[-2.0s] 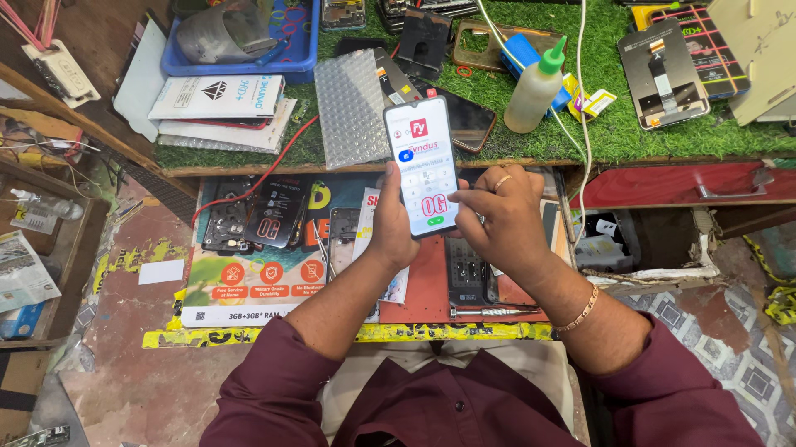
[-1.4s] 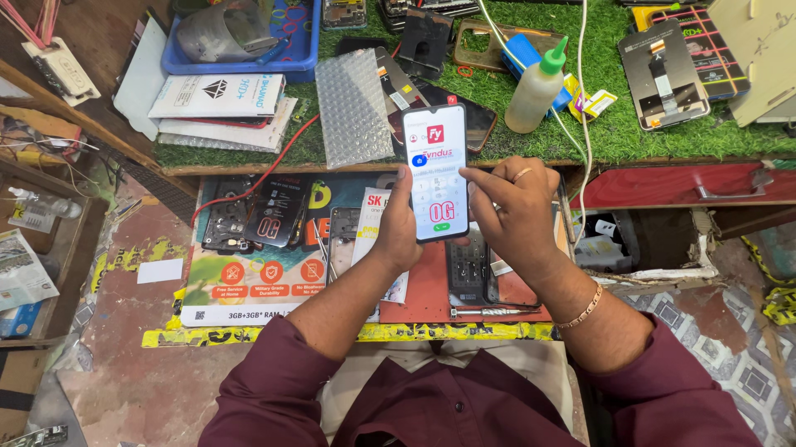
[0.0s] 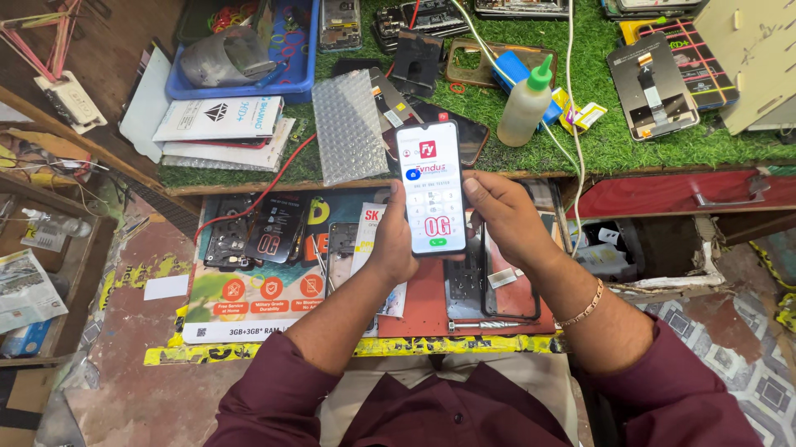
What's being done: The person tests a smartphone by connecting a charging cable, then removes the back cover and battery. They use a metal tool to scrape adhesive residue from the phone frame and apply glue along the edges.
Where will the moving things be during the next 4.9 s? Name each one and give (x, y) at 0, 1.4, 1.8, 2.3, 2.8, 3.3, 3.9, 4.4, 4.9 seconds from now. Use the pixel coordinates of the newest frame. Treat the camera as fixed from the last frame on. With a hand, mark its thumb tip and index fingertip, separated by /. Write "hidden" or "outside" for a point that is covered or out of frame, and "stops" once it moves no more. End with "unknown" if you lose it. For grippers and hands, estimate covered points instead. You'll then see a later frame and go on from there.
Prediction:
smartphone with open back: (432, 189) (440, 212) (440, 212) (427, 196) (445, 184) (445, 204) (444, 231) (431, 246) (433, 241)
white-green charging cable: (577, 169) (577, 169) (577, 169) (577, 169) (577, 169) (577, 169) (551, 166) (568, 175) (576, 200)
left hand: (393, 181)/(451, 178) (431, 222)/(464, 215) (432, 219)/(466, 212) (420, 217)/(407, 153) (432, 194)/(445, 177) (412, 176)/(484, 200) (387, 204)/(464, 219) (390, 218)/(451, 231) (392, 217)/(449, 222)
right hand: (469, 184)/(446, 182) (460, 192)/(468, 184) (459, 193)/(467, 183) (440, 217)/(437, 182) (475, 191)/(453, 182) (521, 150)/(500, 157) (528, 162)/(543, 145) (545, 161)/(565, 165) (629, 318)/(633, 326)

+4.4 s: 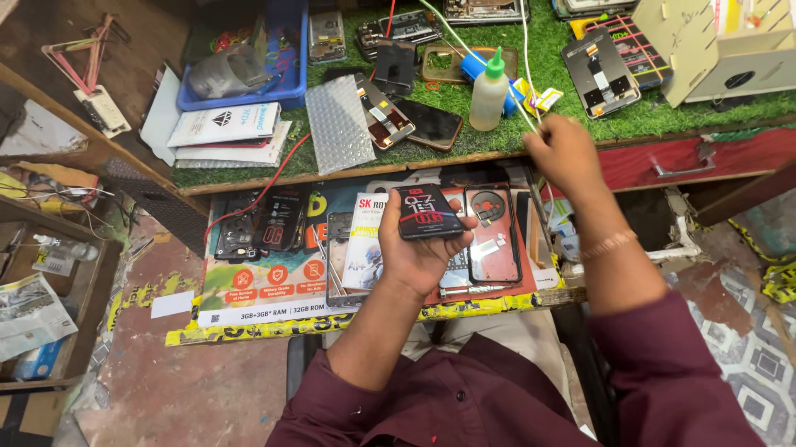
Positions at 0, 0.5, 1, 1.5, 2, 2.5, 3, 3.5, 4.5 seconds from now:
smartphone with open back: (427, 212) (428, 207) (426, 204) (404, 203) (417, 203) (417, 202) (414, 208) (403, 204) (401, 202)
white-green charging cable: (537, 129) (556, 171) (562, 206) (522, 223) (545, 223) stops
left hand: (388, 191)/(443, 196) (389, 189)/(440, 189) (387, 188)/(437, 183) (364, 191)/(434, 186) (353, 215)/(452, 186) (357, 222)/(440, 179) (360, 227)/(446, 188) (353, 240)/(443, 189) (357, 236)/(445, 193)
right hand: (524, 136)/(541, 139) (620, 282)/(625, 290) (674, 253)/(687, 237) (454, 271)/(458, 248) (463, 273)/(479, 271) (463, 279)/(479, 278) (459, 270)/(479, 271) (455, 278)/(467, 277) (454, 280)/(463, 278)

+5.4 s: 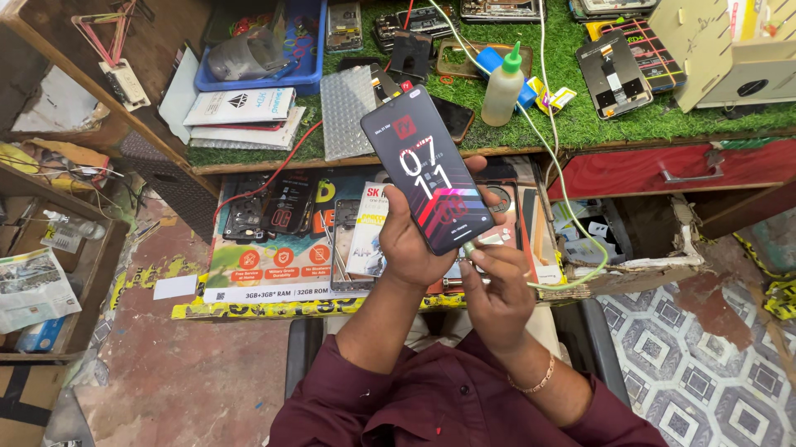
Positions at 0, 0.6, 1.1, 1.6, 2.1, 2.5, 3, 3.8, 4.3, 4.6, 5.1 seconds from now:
smartphone with open back: (427, 170) (419, 173) (435, 187) (436, 189) (437, 192) (448, 198) stops
left hand: (381, 187)/(456, 151) (368, 187)/(453, 167) (383, 192)/(470, 183) (383, 194)/(473, 191) (388, 195)/(468, 188) (398, 203)/(473, 189) (400, 201)/(476, 198) (398, 199)/(480, 204) (397, 199)/(479, 207) (398, 201)/(482, 212) (395, 204)/(476, 199)
right hand: (463, 267)/(481, 252) (432, 327)/(438, 301) (436, 324)/(434, 320) (439, 324)/(436, 319) (491, 288)/(484, 290) (502, 281)/(494, 274) (481, 266)/(520, 215) (472, 274)/(460, 252) (469, 275)/(460, 258) (470, 275)/(459, 261) (483, 281)/(476, 279)

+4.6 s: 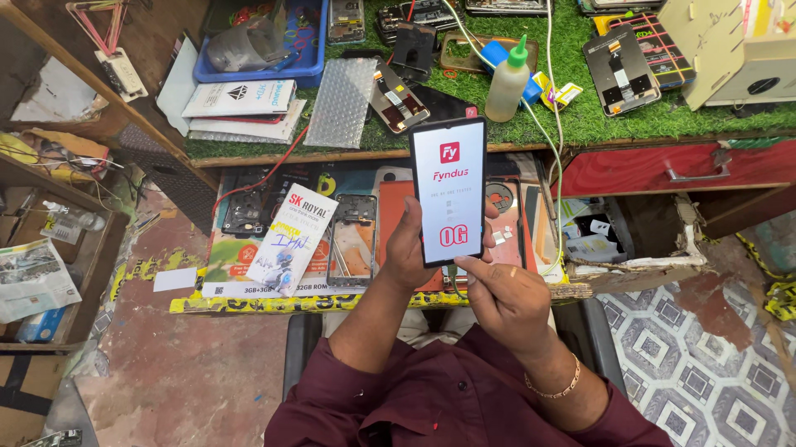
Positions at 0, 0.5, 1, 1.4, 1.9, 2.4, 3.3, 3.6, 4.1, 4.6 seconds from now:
smartphone with open back: (449, 192) (447, 194) (434, 189) (422, 194) (441, 197) (461, 231) (448, 242) (445, 243) (441, 229) (449, 223)
left hand: (401, 196)/(486, 208) (398, 199)/(480, 195) (389, 203)/(463, 180) (383, 217)/(450, 178) (401, 187)/(464, 178) (415, 217)/(470, 215) (400, 234)/(455, 230) (398, 238)/(454, 229) (397, 221)/(450, 206) (414, 218)/(474, 214)
right hand: (472, 271)/(462, 257) (486, 277)/(479, 275) (469, 270)/(469, 259) (465, 263)/(474, 249) (474, 258)/(490, 244) (487, 241)/(505, 239) (481, 252)/(503, 247) (482, 253)/(503, 246) (477, 264)/(496, 253) (493, 244)/(461, 249)

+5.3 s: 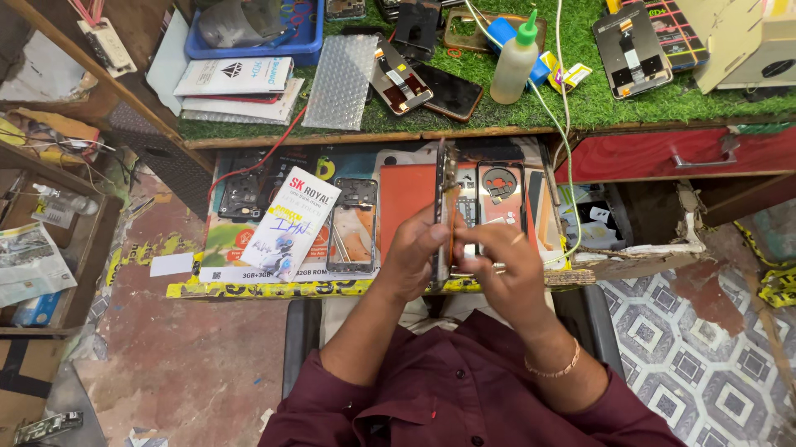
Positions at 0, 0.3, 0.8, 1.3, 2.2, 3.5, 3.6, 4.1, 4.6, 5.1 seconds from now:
smartphone with open back: (443, 214) (457, 232) (459, 239) (460, 237) (423, 195) (459, 234) (459, 233) (466, 239) stops
phone battery with orange pull tab: hidden (457, 250) (459, 256) (460, 254) (430, 209) (462, 247) (463, 247) (463, 258) stops
left hand: (446, 220)/(463, 224) (435, 240)/(476, 247) (450, 244)/(480, 256) (452, 244)/(480, 255) (412, 191)/(440, 183) (456, 241)/(476, 244) (457, 245)/(477, 246) (459, 261)/(479, 251) (454, 255)/(477, 253) (460, 260)/(476, 259)
right hand: (463, 255)/(467, 230) (478, 215)/(487, 210) (481, 215)/(494, 208) (483, 214)/(494, 208) (451, 251)/(449, 244) (476, 210)/(484, 199) (476, 211)/(483, 200) (482, 221)/(496, 213) stops

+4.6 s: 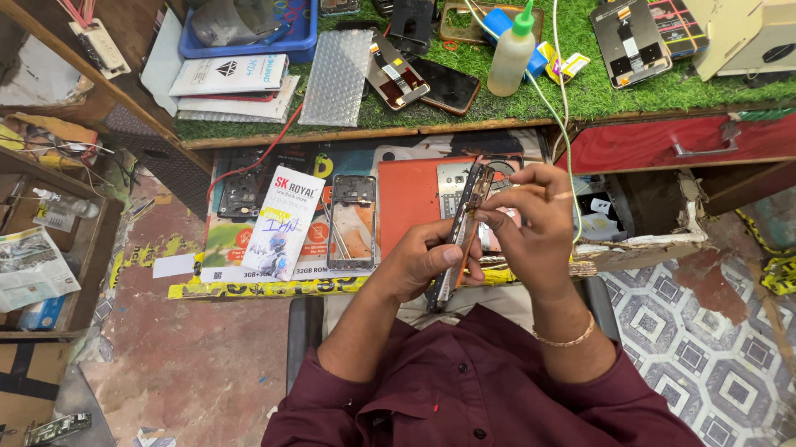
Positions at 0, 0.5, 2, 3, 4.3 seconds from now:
smartphone with open back: (459, 235) (462, 237) (437, 243) (458, 232) (429, 216)
phone battery with orange pull tab: (459, 251) (461, 255) (429, 264) (461, 247) (457, 230)
left hand: (452, 252)/(475, 249) (458, 257)/(475, 255) (387, 242)/(462, 243) (457, 267)/(471, 206) (432, 227)/(452, 200)
right hand: (477, 215)/(490, 205) (481, 215)/(488, 209) (466, 251)/(461, 229) (473, 218)/(474, 202) (480, 212)/(485, 206)

